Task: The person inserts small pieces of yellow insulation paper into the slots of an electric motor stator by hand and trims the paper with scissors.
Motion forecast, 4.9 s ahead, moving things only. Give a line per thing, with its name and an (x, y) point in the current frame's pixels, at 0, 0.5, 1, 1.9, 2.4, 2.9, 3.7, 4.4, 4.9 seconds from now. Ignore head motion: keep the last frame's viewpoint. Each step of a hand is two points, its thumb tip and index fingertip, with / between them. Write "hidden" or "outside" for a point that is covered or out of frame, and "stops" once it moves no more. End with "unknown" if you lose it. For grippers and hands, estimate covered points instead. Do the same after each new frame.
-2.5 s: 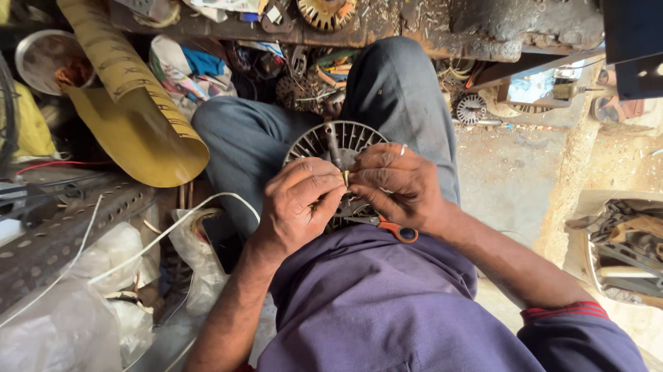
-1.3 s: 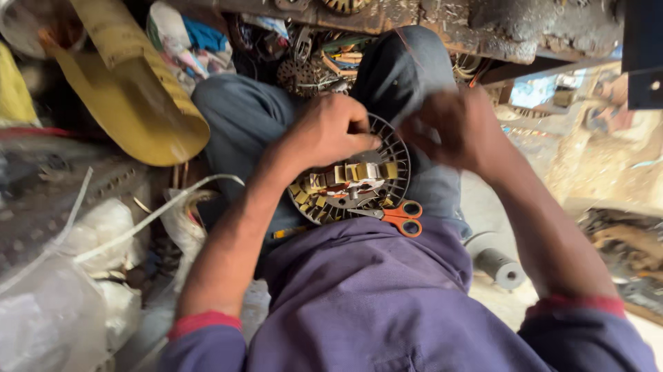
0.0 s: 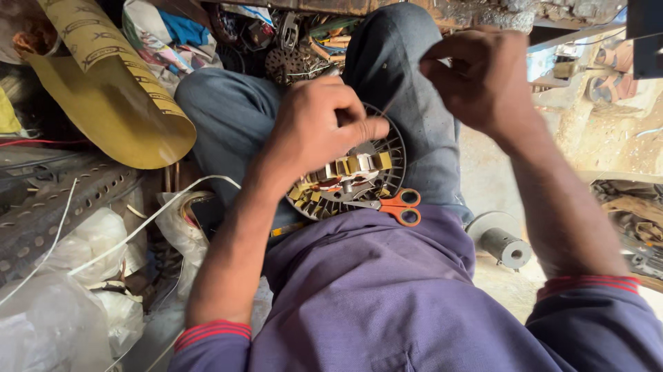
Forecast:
motor stator with shaft and yellow insulation: (350, 168) (343, 162) (348, 177) (366, 170) (366, 167) (356, 167) (347, 175) (360, 173) (350, 176)
thin copper wire: (399, 93) (367, 71) (373, 178) (372, 94) (372, 36) (368, 43) (351, 88) (337, 124) hidden
left hand: (370, 123)/(352, 121) (354, 191)/(362, 181) (362, 153)/(359, 143) (357, 143)/(346, 147) (360, 176)/(354, 171) (363, 189)/(355, 184) (372, 128)/(366, 123) (366, 164)/(365, 157) (370, 144)/(366, 133)
right hand: (426, 72)/(429, 69) (400, 195)/(381, 184) (398, 211)/(396, 204) (387, 106)/(390, 95) (375, 111)/(371, 109) (377, 127)/(369, 123) (414, 161)/(406, 150) (410, 230)/(408, 225) (410, 212)/(404, 205)

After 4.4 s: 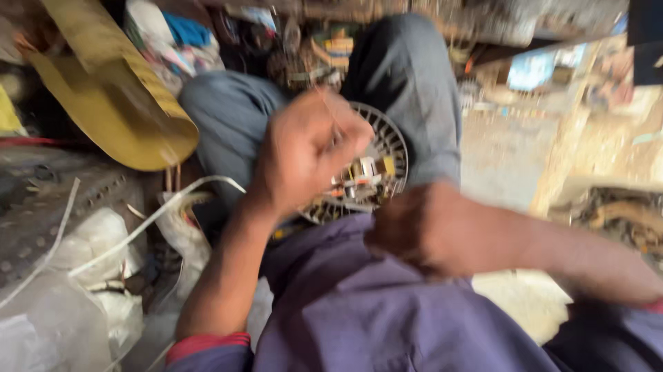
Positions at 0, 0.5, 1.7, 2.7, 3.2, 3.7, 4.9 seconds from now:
thin copper wire: (337, 124) hidden hidden (376, 50) (374, 96) (372, 134) hidden
left hand: (364, 164)/(362, 157) (368, 145)/(364, 134) (361, 164)/(363, 156) (359, 193)/(356, 188) (362, 179)/(365, 170) (370, 145)/(369, 137) (368, 146)/(367, 138)
right hand: (404, 229)/(402, 225) (404, 212)/(399, 204) (400, 240)/(399, 233) (370, 126)/(370, 118) (392, 211)/(402, 202) (409, 222)/(401, 217) (422, 239)/(420, 232)

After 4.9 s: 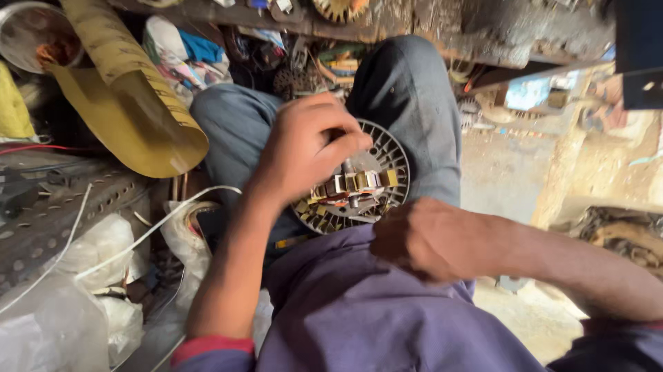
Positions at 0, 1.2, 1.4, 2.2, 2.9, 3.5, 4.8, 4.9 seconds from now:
motor stator with shaft and yellow insulation: (351, 184) (361, 177) (364, 170) (353, 182) (341, 173) (366, 164) (357, 175) (352, 172)
thin copper wire: hidden hidden (385, 61) (371, 146) hidden hidden hidden hidden
left hand: (363, 151)/(361, 144) (365, 157)/(355, 153) (357, 191)/(348, 193) (352, 200)/(331, 162) (350, 185)/(322, 141) (353, 171)/(353, 162) (320, 187)/(320, 180) (319, 186)/(319, 180)
right hand: (414, 241)/(412, 234) (401, 231)/(407, 227) (377, 136)/(371, 131) (395, 122)/(393, 116) (376, 172)/(383, 160) (382, 171)/(388, 160) (384, 186)/(382, 165) (385, 178)/(381, 161)

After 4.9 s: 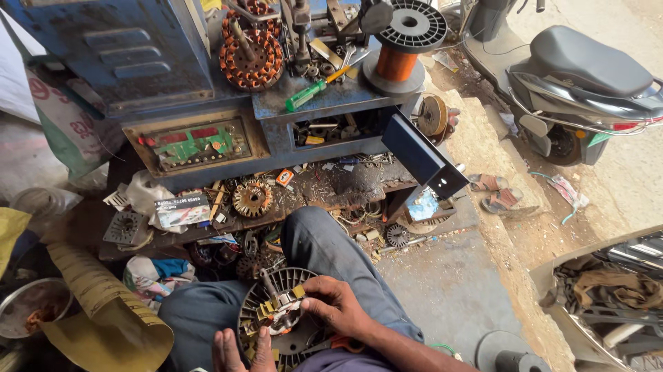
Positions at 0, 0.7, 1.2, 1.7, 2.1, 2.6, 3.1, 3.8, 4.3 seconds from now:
motor stator with shaft and yellow insulation: (281, 309) (274, 312) (270, 302) (262, 302) (277, 313) (271, 309) (270, 301) (263, 298) (283, 299)
thin copper wire: hidden hidden (281, 295) (269, 254) hidden hidden hidden hidden hidden
left hand: (269, 336)/(263, 328) (269, 325)/(260, 331) (258, 305)/(249, 305) (270, 314)/(270, 309) (288, 284)/(281, 280) (278, 284)/(268, 283) (267, 292)/(260, 295) (273, 302)/(264, 290) (281, 289)/(275, 288)
right hand: (304, 304)/(300, 293) (303, 276)/(288, 271) (281, 283)/(279, 281) (310, 327)/(304, 321) (321, 300)/(309, 296) (312, 264)/(307, 263) (295, 262)/(293, 257) (286, 272)/(284, 267) (302, 261)/(301, 258)

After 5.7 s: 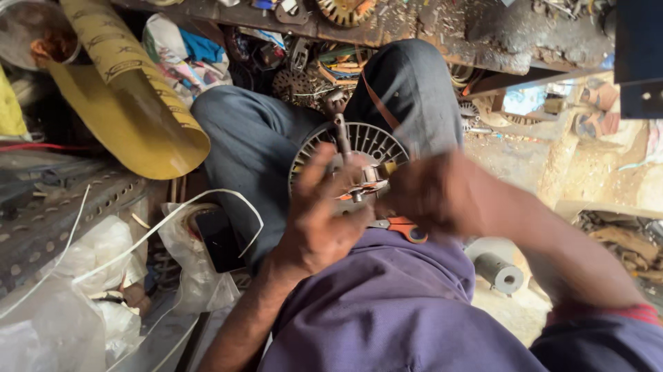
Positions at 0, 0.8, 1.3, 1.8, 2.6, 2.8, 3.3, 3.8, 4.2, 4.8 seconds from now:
motor stator with shaft and yellow insulation: (359, 180) (366, 176) (344, 177) (359, 180) (365, 178) (349, 188) (376, 183) (362, 182) (357, 186) (360, 188)
thin copper wire: (380, 106) (378, 68) (383, 73) (383, 74) (383, 76) (384, 78) (385, 82) (386, 86) hidden hidden
left hand: (368, 207)/(369, 199) (360, 198)/(354, 196) (356, 213)/(361, 211) (361, 172)/(362, 166) (362, 197)/(354, 200) (383, 152)/(371, 144) (372, 178)/(358, 173) (373, 208)/(365, 204) (371, 167)/(365, 155) (378, 158)/(372, 147)
right hand: (396, 211)/(384, 199) (368, 144)/(364, 138) (393, 191)/(395, 185) (404, 246)/(408, 235) (376, 143)/(367, 140) (411, 144)/(407, 141) (390, 116)/(392, 110) (379, 159)/(373, 148) (413, 237)/(409, 231) (419, 241)/(403, 224)

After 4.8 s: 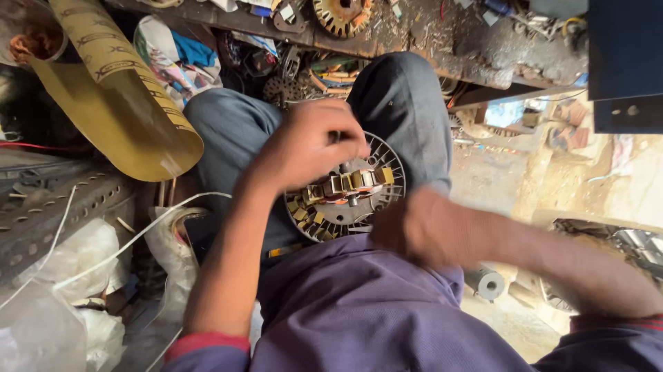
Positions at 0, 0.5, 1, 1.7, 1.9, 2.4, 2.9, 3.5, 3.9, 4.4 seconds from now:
motor stator with shaft and yellow insulation: (350, 184) (345, 188) (350, 179) (347, 189) (353, 179) (351, 181) (359, 179) (349, 182) (364, 178) (356, 183)
thin copper wire: hidden hidden hidden hidden (385, 101) (408, 136) (417, 134) (369, 112) (384, 74) (381, 108)
left hand: (367, 155)/(362, 144) (371, 148)/(365, 139) (366, 144)/(355, 140) (381, 150)/(367, 142) (359, 147)/(353, 144) (386, 125)/(367, 123) (365, 143)/(352, 140) (352, 147)/(348, 143) (361, 190)/(351, 189) (359, 206)/(362, 198)
right hand: (406, 237)/(391, 221) (409, 167)/(413, 158) (391, 133)/(389, 125) (423, 142)/(415, 139) (423, 234)/(411, 230) (426, 144)/(420, 142) (467, 126)/(470, 123) (401, 241)/(387, 227) (368, 133)/(364, 125) (393, 186)/(379, 177)

